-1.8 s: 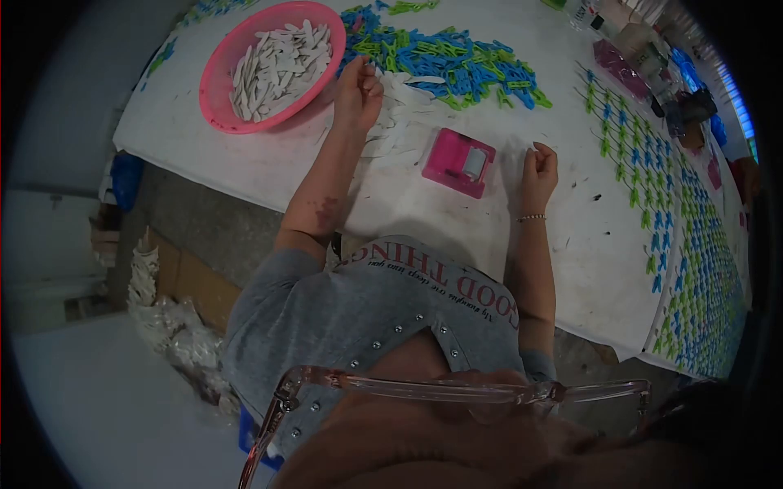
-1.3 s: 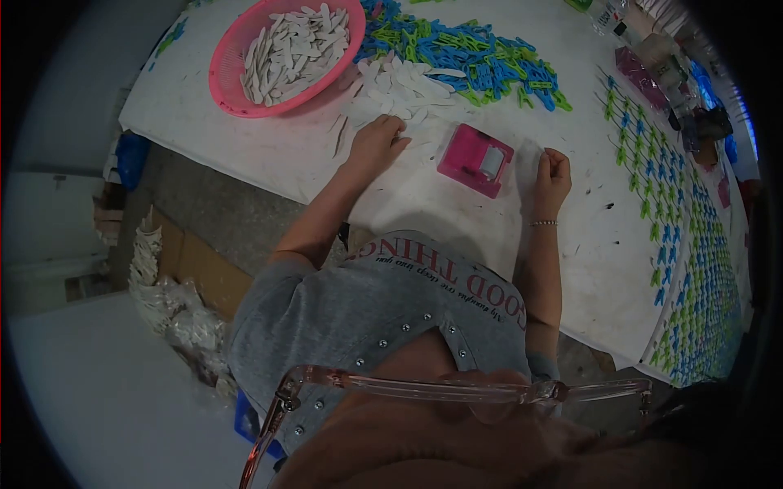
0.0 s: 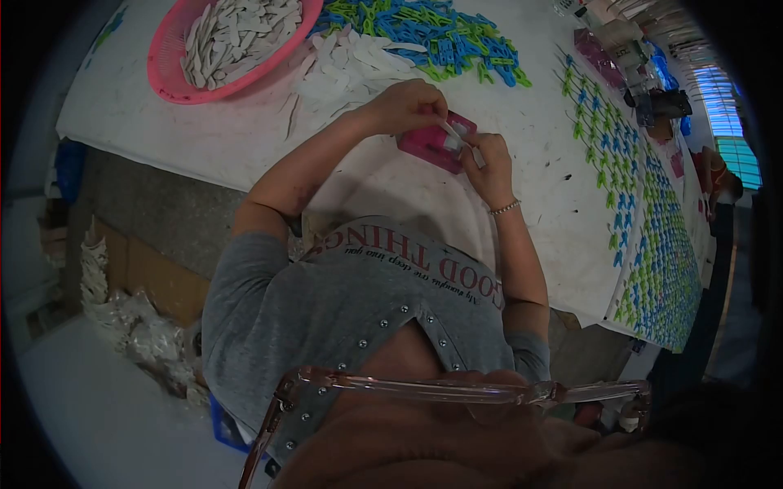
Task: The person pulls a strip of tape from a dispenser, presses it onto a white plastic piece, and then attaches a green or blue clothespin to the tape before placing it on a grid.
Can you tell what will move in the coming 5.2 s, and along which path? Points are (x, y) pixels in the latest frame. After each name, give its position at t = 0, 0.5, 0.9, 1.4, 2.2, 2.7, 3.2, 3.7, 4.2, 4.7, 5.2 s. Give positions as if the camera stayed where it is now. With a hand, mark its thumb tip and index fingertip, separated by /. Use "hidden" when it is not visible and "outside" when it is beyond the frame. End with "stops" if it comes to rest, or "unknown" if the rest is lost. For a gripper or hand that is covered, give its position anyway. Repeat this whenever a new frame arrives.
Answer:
green clothespin: hidden hidden hidden hidden hidden (489, 82) (483, 146) (474, 149) (544, 116) (565, 103) (564, 105)
flat white strip: (455, 134) (487, 141) (464, 137) (454, 134) (485, 118) (427, 113) (458, 125) (465, 130) (541, 109) (563, 99) (564, 99)
left hand: (441, 119)/(441, 113) (459, 144)/(457, 138) (460, 134)/(460, 123) (441, 127)/(449, 112) (463, 137)/(466, 120) (422, 130)/(424, 105) (443, 148)/(450, 124) (446, 155)/(449, 130) (392, 129)/(388, 110) (374, 134)/(372, 121) (373, 136)/(372, 119)
right hand: (468, 149)/(466, 139) (496, 142)/(502, 126) (463, 143)/(481, 120) (468, 153)/(470, 136) (507, 125)/(509, 103) (484, 85)/(497, 82) (494, 164)/(499, 147) (490, 160)/(487, 148) (547, 124)/(547, 124) (568, 108)/(567, 109) (562, 123)/(568, 125)

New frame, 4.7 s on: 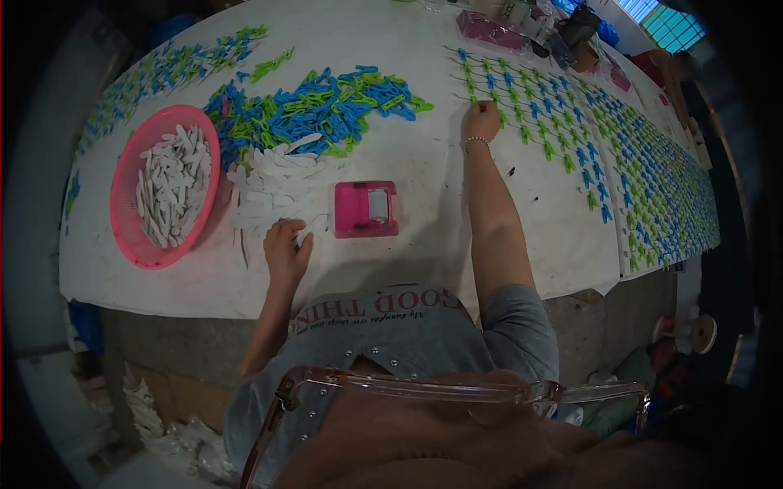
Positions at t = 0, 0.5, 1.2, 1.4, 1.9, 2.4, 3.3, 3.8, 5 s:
flat white strip: hidden hidden hidden hidden (304, 198) (354, 193) (379, 209) (393, 184) (400, 199)
left hand: (308, 237)/(301, 228) (308, 240)/(300, 227) (290, 247)/(285, 238) (289, 247)/(285, 240) (284, 209)/(285, 204) (338, 186)/(339, 178) (355, 210)/(352, 205) (379, 212)/(376, 206) (384, 214)/(382, 200)
right hand: (477, 105)/(478, 106) (478, 124)/(485, 121) (477, 134)/(494, 130) (477, 134)/(494, 130) (462, 138)/(477, 128) (382, 206)/(374, 203) (395, 212)/(391, 206) (394, 194)/(392, 172) (413, 198)/(405, 179)

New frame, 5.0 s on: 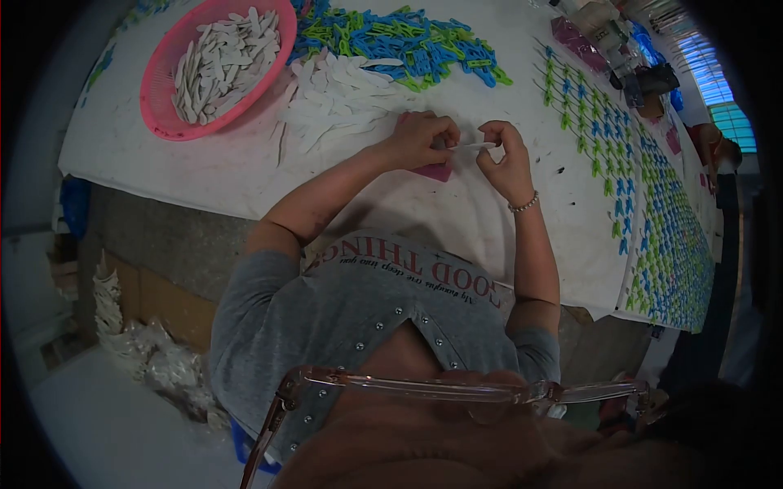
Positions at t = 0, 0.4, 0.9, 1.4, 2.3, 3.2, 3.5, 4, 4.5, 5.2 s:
blue clothespin: hidden (488, 79) (492, 85) (476, 158) (508, 177) (610, 212) stops
flat white strip: (471, 147) (439, 121) (420, 129) (446, 140) (532, 184) (615, 212) (615, 211) (612, 209) stops
flat white strip: hidden hidden hidden hidden hidden (351, 120) (348, 120) (368, 109) (435, 121) (446, 150)
left hand: (448, 155)/(452, 141) (430, 139)/(427, 120) (413, 144)/(411, 123) (431, 160)/(431, 133) (414, 147)/(421, 107) (345, 130)/(341, 118) (344, 129)/(339, 119) (348, 108)/(353, 102) (426, 106)/(428, 100) (418, 138)/(418, 131)
right hand: (484, 151)/(484, 130) (492, 96)/(491, 77) (490, 97)/(496, 89) (481, 175)/(491, 153) (520, 188)/(518, 184) (612, 216)/(613, 217) (612, 215)/(612, 215) (600, 183)/(601, 182) (454, 144)/(452, 133) (457, 158)/(457, 149)

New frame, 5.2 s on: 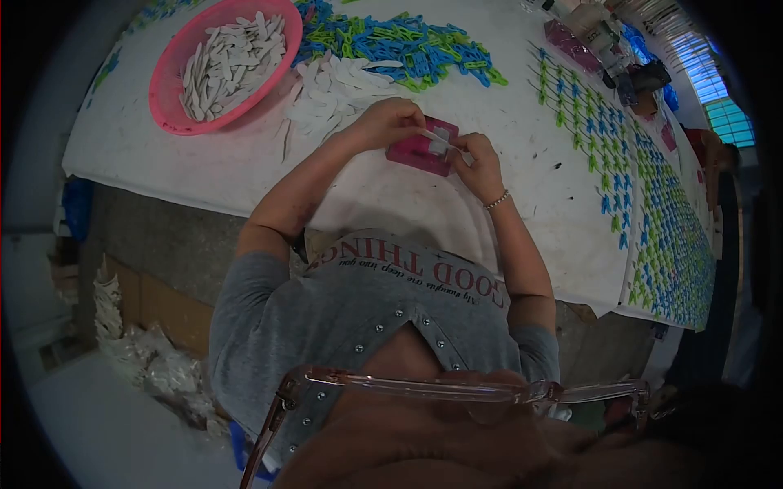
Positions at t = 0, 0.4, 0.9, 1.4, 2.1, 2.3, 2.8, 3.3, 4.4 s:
blue clothespin: hidden hidden hidden hidden (483, 75) (483, 79) (477, 103) (466, 143) (497, 148)
flat white strip: (445, 143) (469, 134) (444, 126) (441, 142) (458, 114) (425, 112) (408, 120) (433, 125) (490, 138)
left hand: (418, 132)/(418, 125) (442, 147)/(440, 142) (437, 128)/(439, 113) (424, 140)/(427, 125) (440, 139)/(440, 125) (418, 134)/(415, 116) (403, 141)/(402, 120) (422, 153)/(423, 126) (370, 138)/(368, 116)
right hand: (456, 152)/(455, 143) (478, 138)/(479, 125) (444, 144)/(451, 121) (457, 155)/(456, 136) (491, 115)/(486, 96) (484, 90)/(484, 75) (474, 111)/(481, 106) (476, 159)/(482, 143) (506, 158)/(506, 154)

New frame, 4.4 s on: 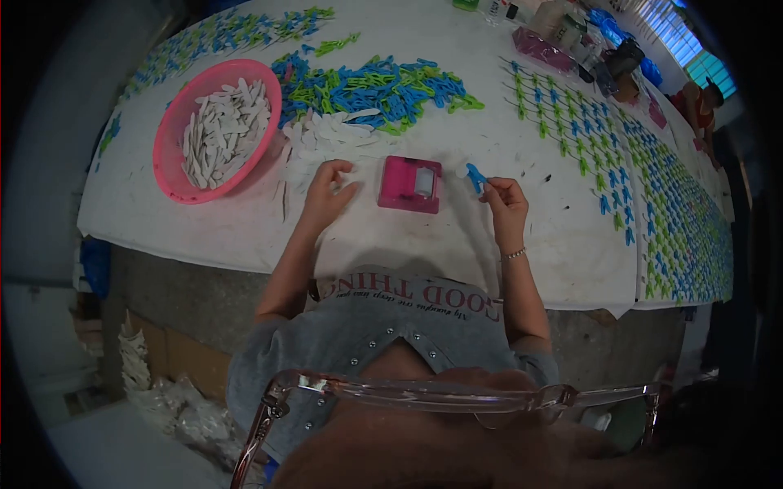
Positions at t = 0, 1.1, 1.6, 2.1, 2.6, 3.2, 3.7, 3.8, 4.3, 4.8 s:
blue clothespin: (476, 178) (493, 176) (489, 179) (576, 191) (587, 187) stops
flat white strip: (469, 170) (486, 169) (480, 168) (571, 183) (583, 182) stops
flat white strip: hidden hidden (347, 178) (340, 155) (344, 157) (354, 148) (406, 168) (413, 167) (414, 168) (419, 182)
left hand: (357, 190)/(351, 169) (345, 207)/(335, 201) (333, 182)/(332, 178) (335, 158)/(330, 152) (338, 160)/(332, 155) (342, 148)/(335, 139) (394, 155)/(395, 146) (399, 154)/(400, 145) (405, 153)/(405, 148) (402, 180)/(400, 175)
right hand: (488, 185)/(487, 182) (503, 182)/(502, 180) (499, 184)/(499, 183) (579, 198)/(580, 197) (590, 191)/(591, 191) (509, 162)/(511, 156) (422, 190)/(421, 182) (425, 187)/(425, 181) (430, 179)/(429, 168) (445, 190)/(438, 180)

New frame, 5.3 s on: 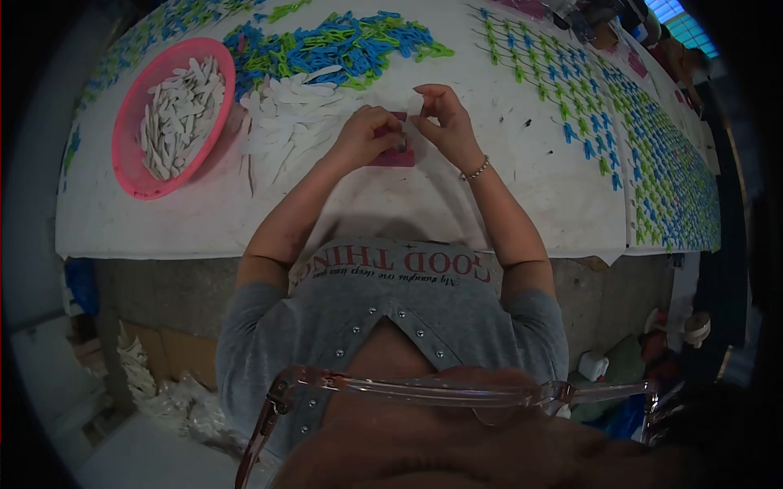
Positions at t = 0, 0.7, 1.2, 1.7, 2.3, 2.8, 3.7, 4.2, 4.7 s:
green clothespin: hidden hidden hidden hidden (416, 61) (425, 117) (425, 130) (548, 117) (552, 114)
flat white strip: (412, 112) (383, 120) (417, 135) (399, 109) (380, 106) (386, 105) (414, 120) (543, 111) (547, 108)
left hand: (396, 139)/(395, 133) (373, 120)/(372, 100) (391, 141)/(389, 128) (391, 128)/(386, 112) (377, 124)/(370, 103) (377, 130)/(373, 106) (389, 134)/(387, 99) (338, 130)/(330, 110) (324, 152)/(317, 136)
right hand: (413, 121)/(413, 96) (397, 137)/(394, 117) (435, 138)/(427, 118) (438, 89)/(432, 72) (428, 67)/(430, 62) (437, 131)/(444, 121) (451, 128)/(447, 128) (551, 123)/(552, 124) (556, 118)/(558, 118)

